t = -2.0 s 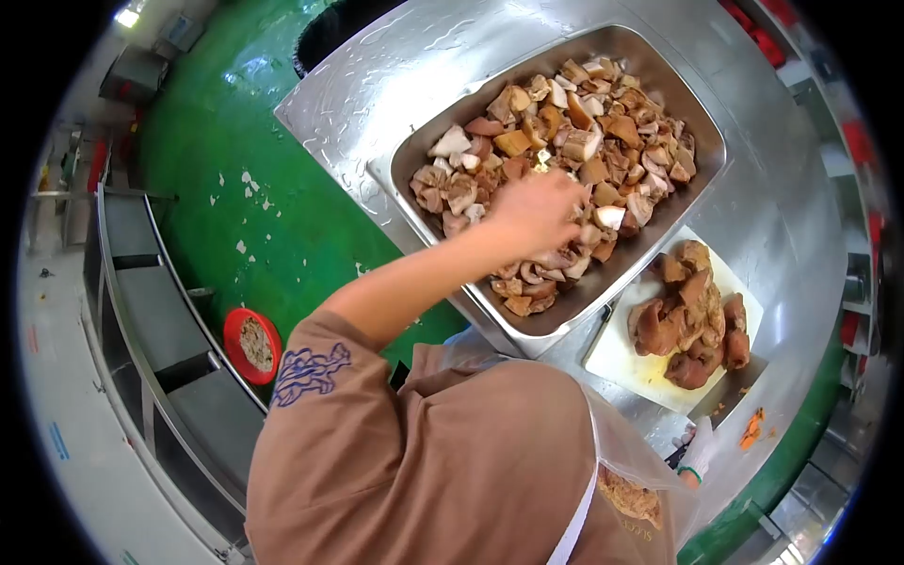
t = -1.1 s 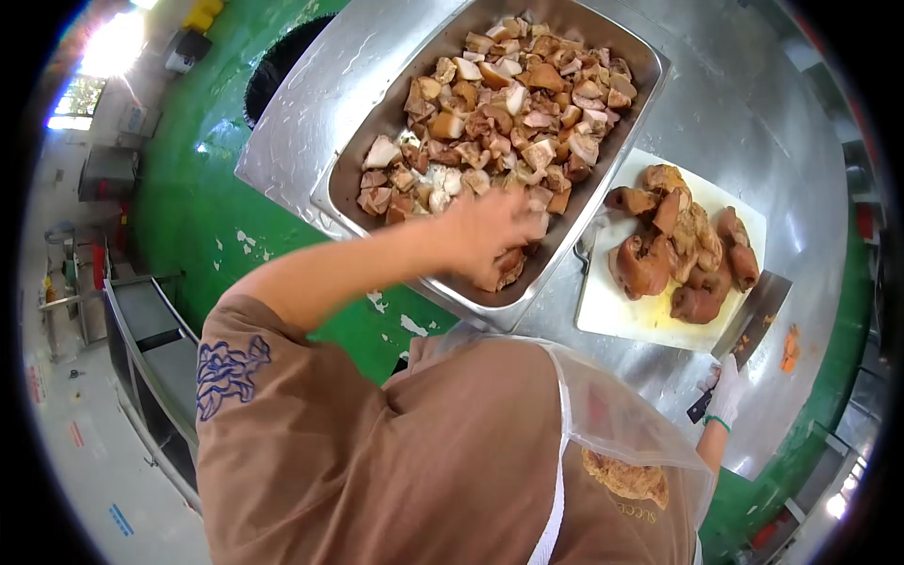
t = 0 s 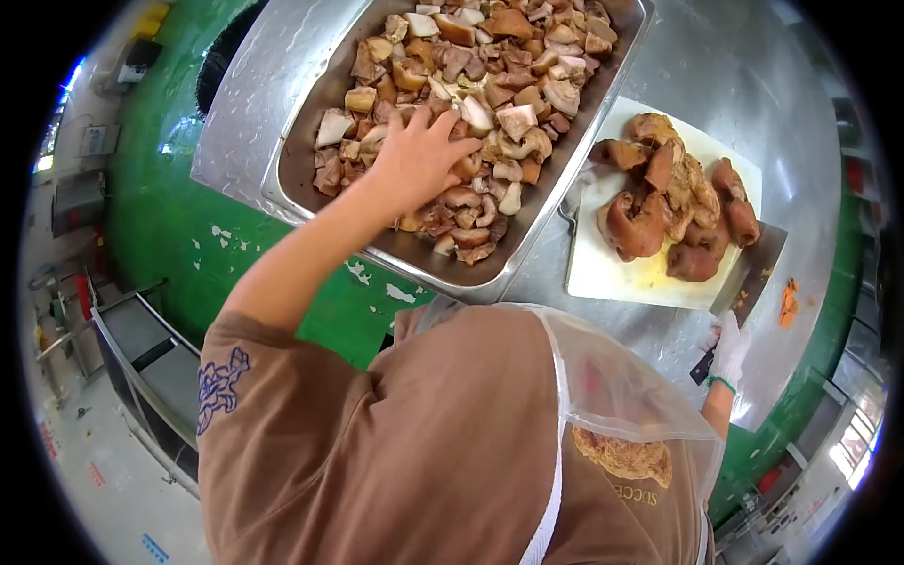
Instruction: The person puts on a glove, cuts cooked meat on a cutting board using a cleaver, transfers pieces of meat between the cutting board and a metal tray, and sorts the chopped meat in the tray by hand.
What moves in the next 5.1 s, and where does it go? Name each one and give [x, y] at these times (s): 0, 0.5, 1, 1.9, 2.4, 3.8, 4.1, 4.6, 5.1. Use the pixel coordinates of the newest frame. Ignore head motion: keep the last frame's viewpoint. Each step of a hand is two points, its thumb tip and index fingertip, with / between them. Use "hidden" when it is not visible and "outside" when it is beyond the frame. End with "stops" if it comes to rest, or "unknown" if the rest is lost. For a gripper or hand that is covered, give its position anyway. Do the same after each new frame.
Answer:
steel cleaver with black handle: [747, 277] [747, 277] [747, 277] [747, 277] [747, 277] [747, 277] [747, 277] [746, 305] [690, 345]
heap of chopped meat: [466, 120] [456, 99] [440, 107] [464, 111] [461, 107] [470, 105] stops
bunch of dark bay leaves: hidden hidden hidden hidden hidden hidden hidden [303, 136] [134, 48]
left hand: [450, 168]/[470, 141] [485, 238]/[487, 233] [318, 32]/[306, 19] [377, 177]/[382, 159] [373, 98]/[372, 84] [362, 169]/[362, 138] [379, 166]/[375, 158] [287, 125]/[282, 115] [146, 54]/[133, 54]
right hand: [729, 310]/[727, 312] [730, 308]/[722, 318] [729, 311]/[726, 319] [730, 311]/[728, 317] [728, 312]/[728, 315] [731, 312]/[728, 316] [731, 312]/[726, 317] [728, 333]/[725, 333] [653, 363]/[649, 364]

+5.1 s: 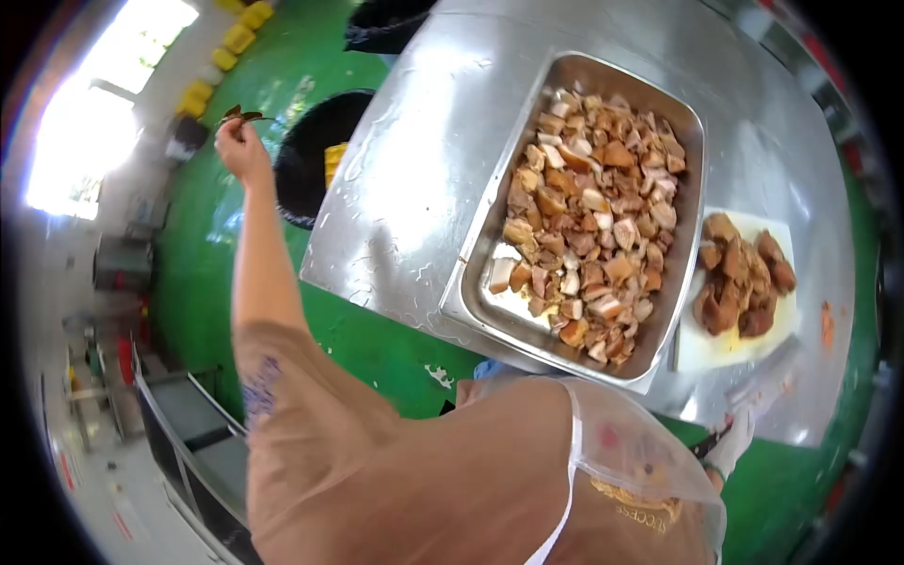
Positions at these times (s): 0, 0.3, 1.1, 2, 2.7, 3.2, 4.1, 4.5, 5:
steel cleaver with black handle: [763, 384] [747, 353] [730, 368] [722, 369] [721, 368] [722, 364] stops
heap of chopped meat: [593, 223] [593, 223] [596, 232] [604, 238] [610, 233] [597, 239] [589, 232] stops
left hand: [255, 129]/[238, 123] [399, 130]/[397, 104] [562, 182]/[564, 170] [586, 294]/[600, 287] [590, 252]/[599, 240] [587, 298]/[609, 303] [597, 229]/[594, 219] [595, 213]/[591, 210] [487, 75]/[492, 55]
right hand: [742, 405]/[738, 407] [718, 395]/[716, 397] [696, 407]/[695, 403] [699, 401]/[696, 398] stops

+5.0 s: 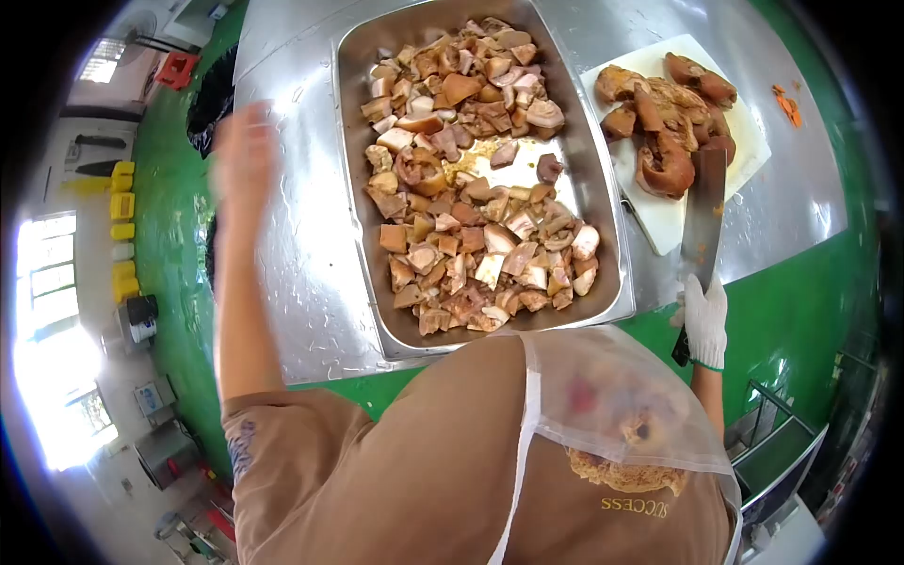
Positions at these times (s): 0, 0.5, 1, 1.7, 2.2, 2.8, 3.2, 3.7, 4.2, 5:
left hand: [269, 133]/[261, 112] [553, 237]/[570, 212] [488, 198]/[484, 165] [405, 128]/[407, 110] [384, 119]/[382, 117] [374, 153]/[376, 148] [410, 162]/[411, 161] [192, 186]/[175, 174] [544, 146]/[538, 116] [481, 45]/[470, 36]

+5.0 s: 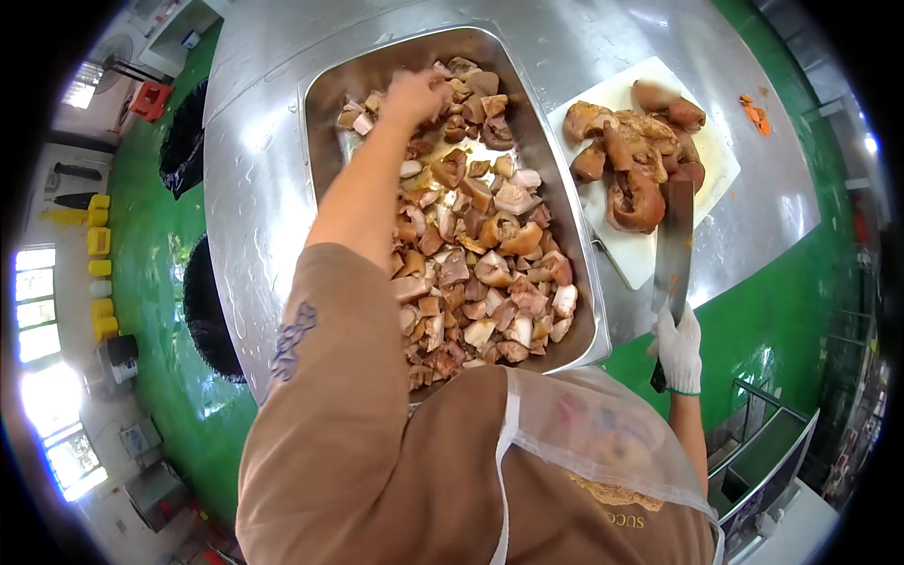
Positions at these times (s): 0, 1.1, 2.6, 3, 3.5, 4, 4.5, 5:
small brown leaf scrap: hidden hidden hidden hidden hidden [345, 124] [180, 185] hidden
left hand: [448, 89]/[437, 78] [476, 106]/[452, 90] [399, 124]/[404, 106] [401, 134]/[407, 125] [366, 124]/[360, 104] [367, 132]/[363, 130] [184, 195]/[175, 185] [370, 156]/[377, 142]

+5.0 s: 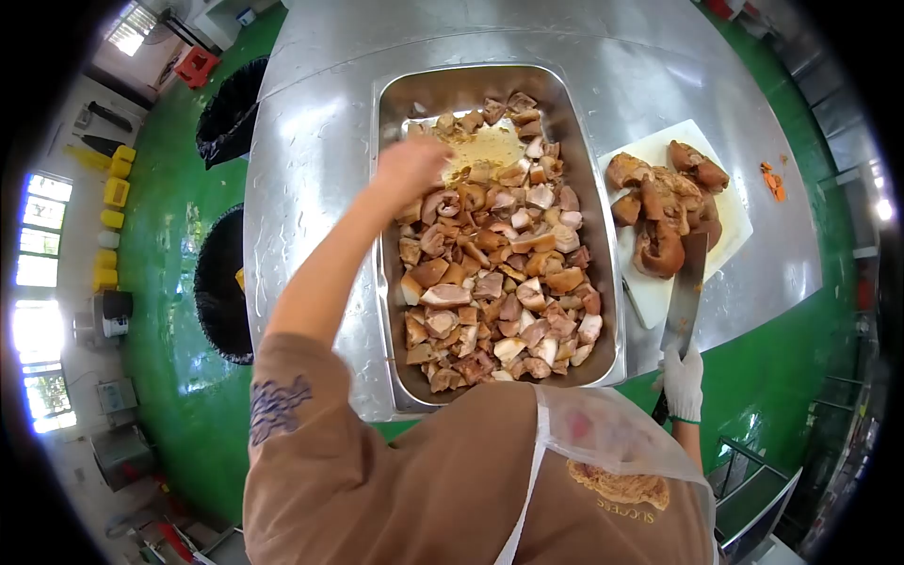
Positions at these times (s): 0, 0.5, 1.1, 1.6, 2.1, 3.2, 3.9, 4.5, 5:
steel cleaver with black handle: [685, 297] [684, 300] [686, 298] [690, 300] [690, 296] [693, 303] [769, 265] [759, 205] [765, 208]
dark brown skin-on meat piece: [706, 222] [706, 222] [706, 222] [706, 222] [706, 222] [706, 222] [702, 217] [703, 227] [687, 211]
heap of chopped meat: [497, 261] [497, 261] [497, 261] [497, 261] [497, 261] [509, 283] [484, 263] stops
left hand: [437, 166]/[445, 154] [513, 152]/[518, 145] [480, 167]/[480, 145] [494, 173]/[497, 159] [522, 140]/[523, 133] [493, 211]/[496, 174] [710, 283]/[725, 256] [721, 184]/[725, 164] [721, 234]/[712, 193]
right hand: [672, 348]/[671, 345] [671, 353]/[676, 334] [672, 352]/[678, 336] [676, 353]/[674, 349] [674, 351]/[673, 348] [679, 353]/[677, 349] [769, 310]/[764, 313] [768, 244]/[763, 249] [768, 244]/[764, 248]

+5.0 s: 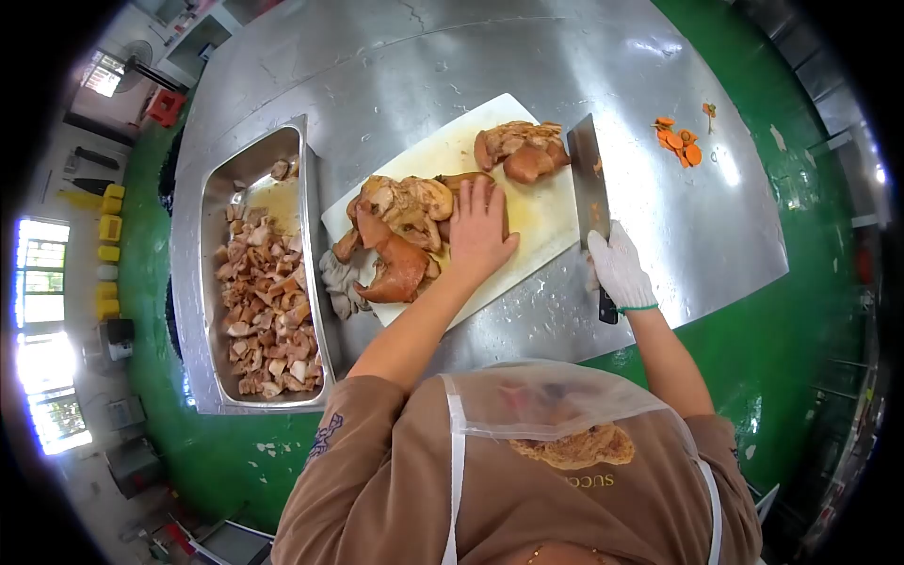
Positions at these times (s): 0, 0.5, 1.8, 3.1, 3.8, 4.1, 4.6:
steel cleaver with black handle: [589, 184] [603, 153] [614, 242] [630, 248] [708, 245] [675, 225] [540, 252]
pale lumpy meat piece: [410, 206] [397, 204] [406, 234] [406, 234] [459, 209] [544, 252] [555, 231]
dark brown skin-on meat piece: [480, 212] [476, 235] [476, 235] [560, 191] [604, 213] stops
left hand: [517, 234]/[492, 185] [460, 171]/[461, 160] [258, 243]/[249, 228] [554, 239]/[558, 199] [506, 227]/[520, 204] [517, 286]/[534, 275] [411, 257]/[407, 238]
right hand: [595, 236]/[598, 242] [605, 204]/[604, 212] [612, 290]/[606, 286] [619, 289]/[619, 286] [687, 309]/[685, 300] [658, 310]/[657, 299] [582, 301]/[588, 293]

